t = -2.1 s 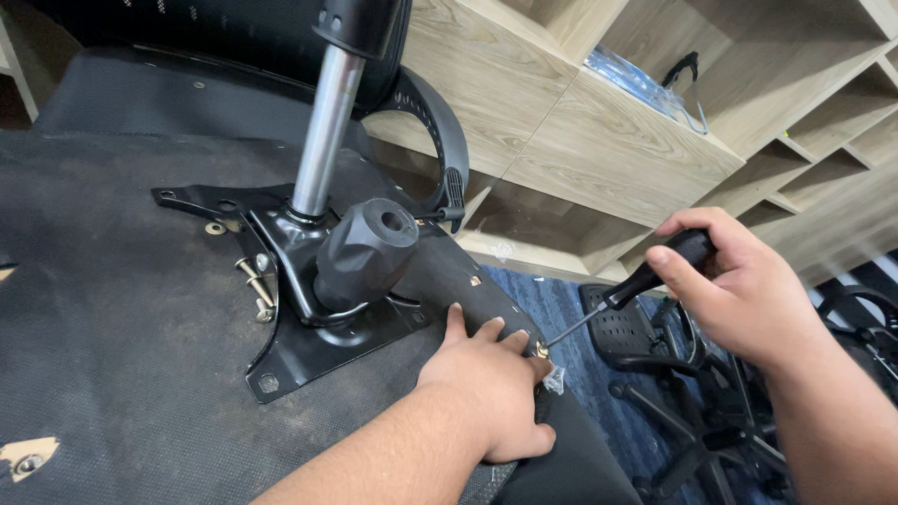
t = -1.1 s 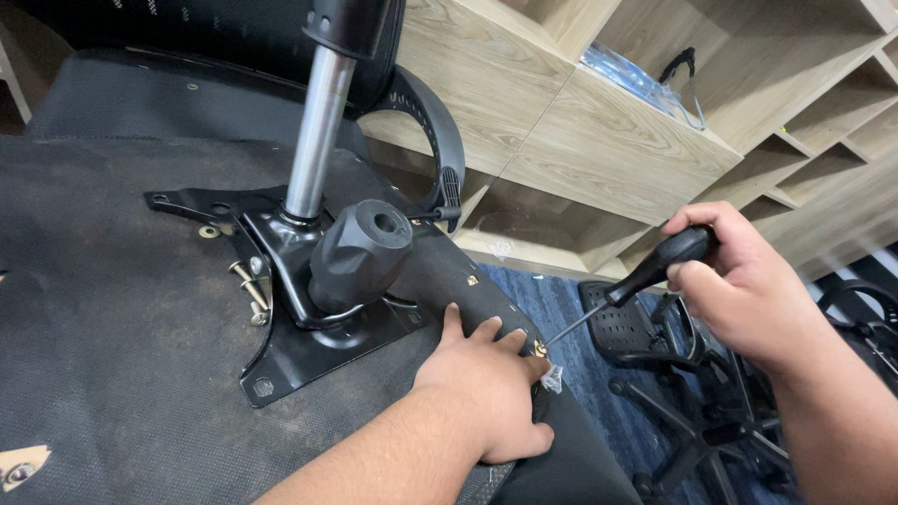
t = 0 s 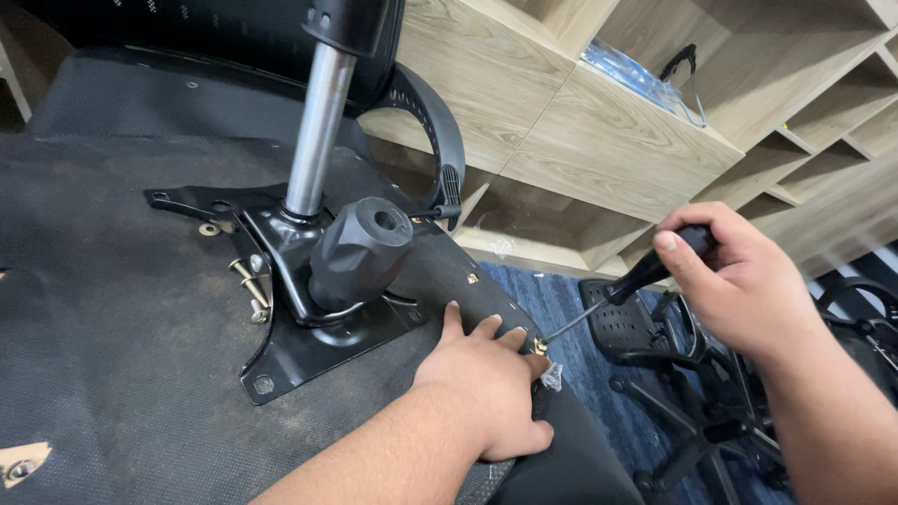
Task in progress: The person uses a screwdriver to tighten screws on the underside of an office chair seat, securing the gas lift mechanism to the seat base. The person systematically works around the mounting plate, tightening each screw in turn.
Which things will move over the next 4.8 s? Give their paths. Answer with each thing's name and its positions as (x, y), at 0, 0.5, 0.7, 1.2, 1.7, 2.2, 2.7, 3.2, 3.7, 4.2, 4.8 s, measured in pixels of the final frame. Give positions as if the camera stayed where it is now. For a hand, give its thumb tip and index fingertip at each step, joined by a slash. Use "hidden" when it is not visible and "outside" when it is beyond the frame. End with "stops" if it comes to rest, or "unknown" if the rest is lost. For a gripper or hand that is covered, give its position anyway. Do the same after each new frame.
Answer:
right hand: (668, 250)/(668, 236) (670, 252)/(670, 239) (677, 265)/(670, 219) (672, 258)/(668, 228) (671, 251)/(675, 241) (678, 259)/(680, 225) (679, 260)/(671, 217) (677, 267)/(672, 224) (676, 255)/(679, 238) (668, 258)/(669, 227) (680, 249)/(669, 218)

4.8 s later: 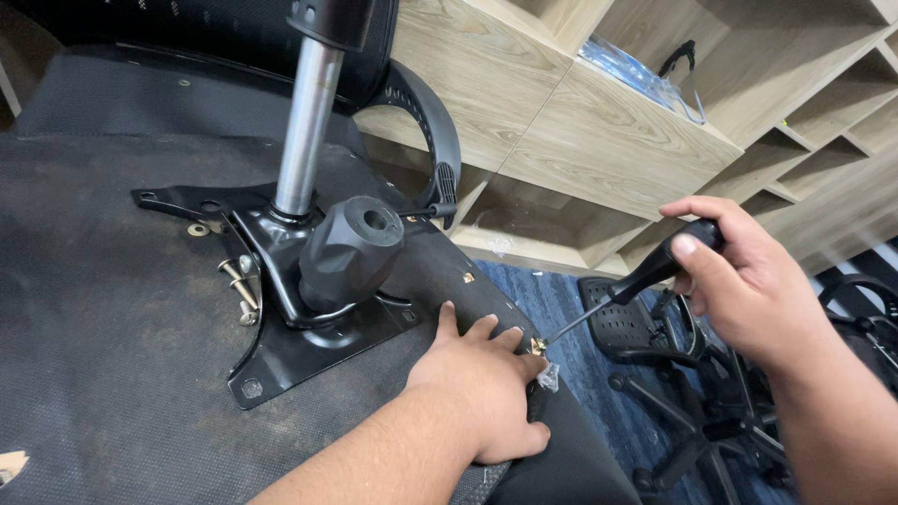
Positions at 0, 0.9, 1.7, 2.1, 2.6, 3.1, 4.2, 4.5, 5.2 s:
right hand: (678, 249)/(667, 218) (670, 252)/(676, 236) (668, 254)/(671, 232) (672, 257)/(679, 218) (669, 253)/(671, 213) (683, 257)/(680, 218) (665, 246)/(669, 232) (667, 245)/(669, 234) (674, 243)/(661, 213)

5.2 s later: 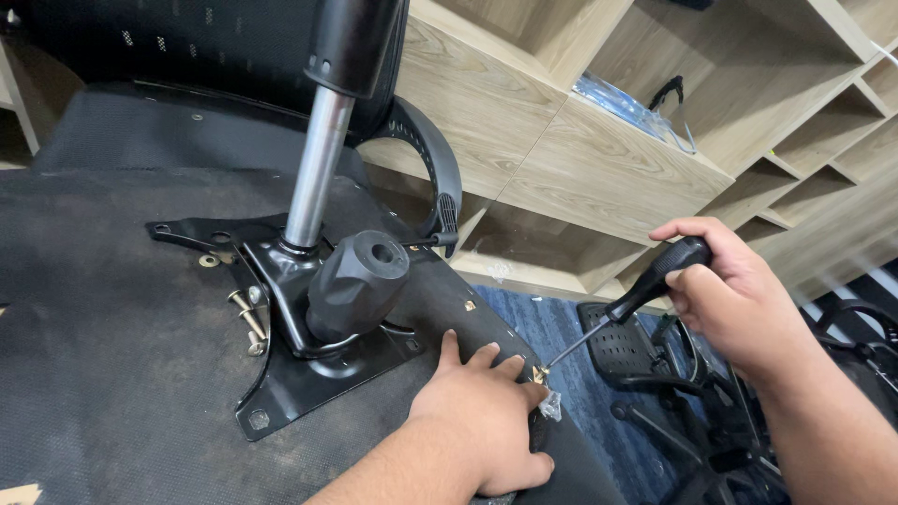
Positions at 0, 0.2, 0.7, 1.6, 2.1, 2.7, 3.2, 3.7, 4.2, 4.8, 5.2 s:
right hand: (667, 269)/(654, 240) (661, 265)/(660, 258) (664, 259)/(657, 239) (665, 266)/(656, 237) (664, 263)/(666, 257) (676, 271)/(663, 246) (679, 271)/(665, 243) (670, 266)/(669, 252) (664, 265)/(667, 253) (672, 277)/(659, 261) (730, 279)/(712, 270)

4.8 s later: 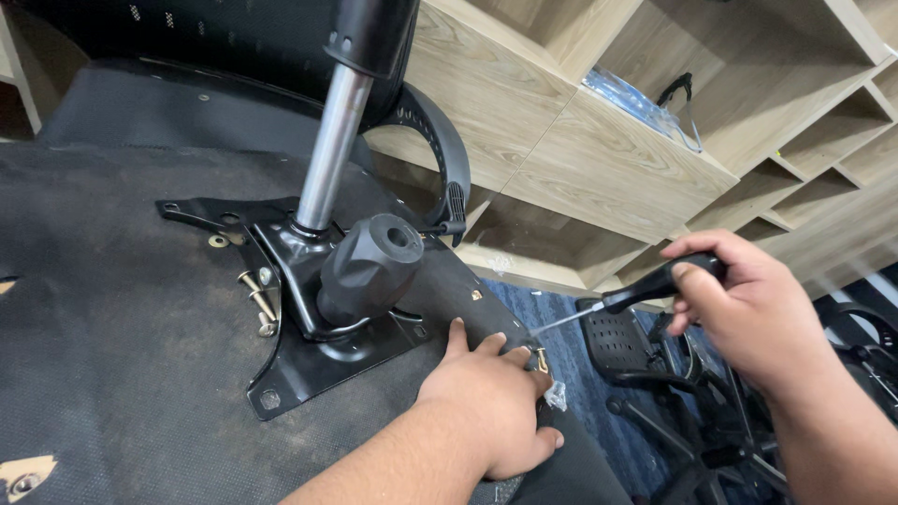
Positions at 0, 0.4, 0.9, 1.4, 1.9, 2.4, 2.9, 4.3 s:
black-handled screwdriver: (640, 290) (657, 292) (621, 344) (613, 348) (588, 334) (551, 344) (550, 346) (579, 287)
left hand: (552, 442)/(542, 383) (555, 438)/(538, 378) (533, 372)/(526, 344) (534, 358)/(539, 350) (552, 305)/(547, 294) (221, 233)/(202, 230) (208, 244)/(201, 264) (497, 381)/(457, 345)
right hand: (679, 273)/(666, 257) (735, 277)/(717, 268) (666, 343)/(647, 340) (649, 352)/(631, 348) (638, 331)/(616, 328) (607, 341)/(588, 339) (603, 342)/(584, 343) (637, 269)/(628, 277)

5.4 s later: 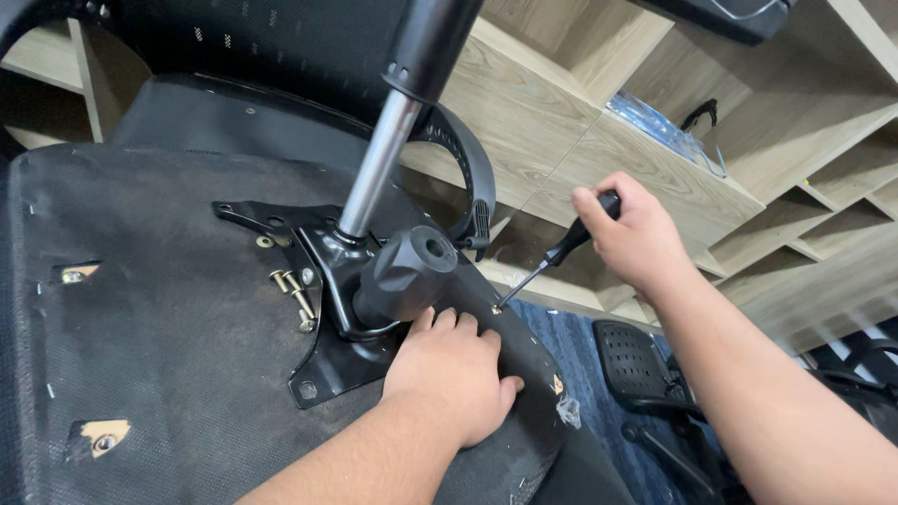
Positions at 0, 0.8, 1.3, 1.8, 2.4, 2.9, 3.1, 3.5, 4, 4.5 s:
black-handled screwdriver: (564, 247) (541, 234) (544, 238) (554, 242) (556, 238) (567, 241) (567, 244) stops
right hand: (574, 197)/(588, 209) (537, 192)/(551, 190) (559, 214)/(557, 189) (560, 201)/(569, 196) (571, 206)/(568, 193) (587, 218)/(586, 197) (586, 208)/(590, 212) (599, 221)/(594, 198) (595, 226)/(596, 205) (594, 227)/(589, 202)

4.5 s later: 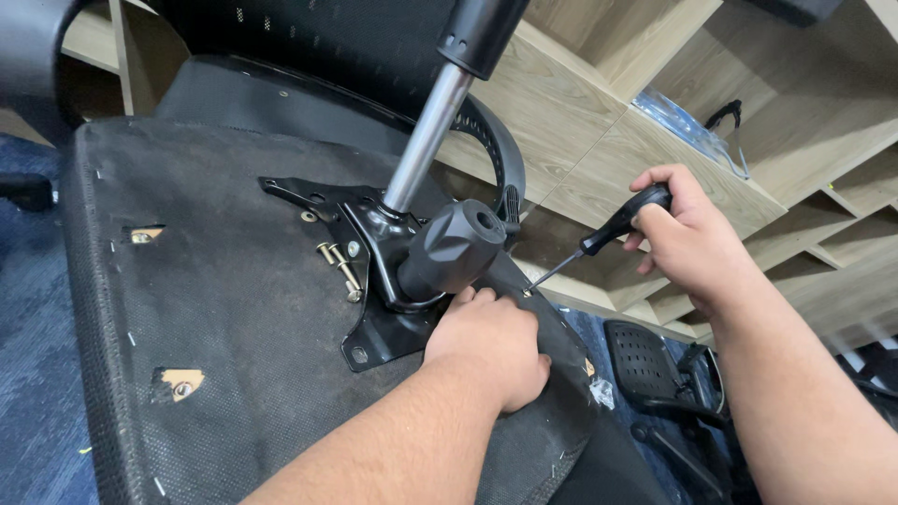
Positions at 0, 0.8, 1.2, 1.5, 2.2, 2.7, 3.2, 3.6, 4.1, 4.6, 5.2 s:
right hand: (637, 213)/(632, 189) (622, 205)/(626, 189) (615, 196)/(620, 191) (623, 190)/(629, 188) (626, 189)/(630, 189) (631, 193)/(638, 191) (620, 201)/(631, 194) (624, 197)/(630, 192) (632, 194)/(631, 196) (631, 191)/(632, 194) (636, 206)/(631, 188)

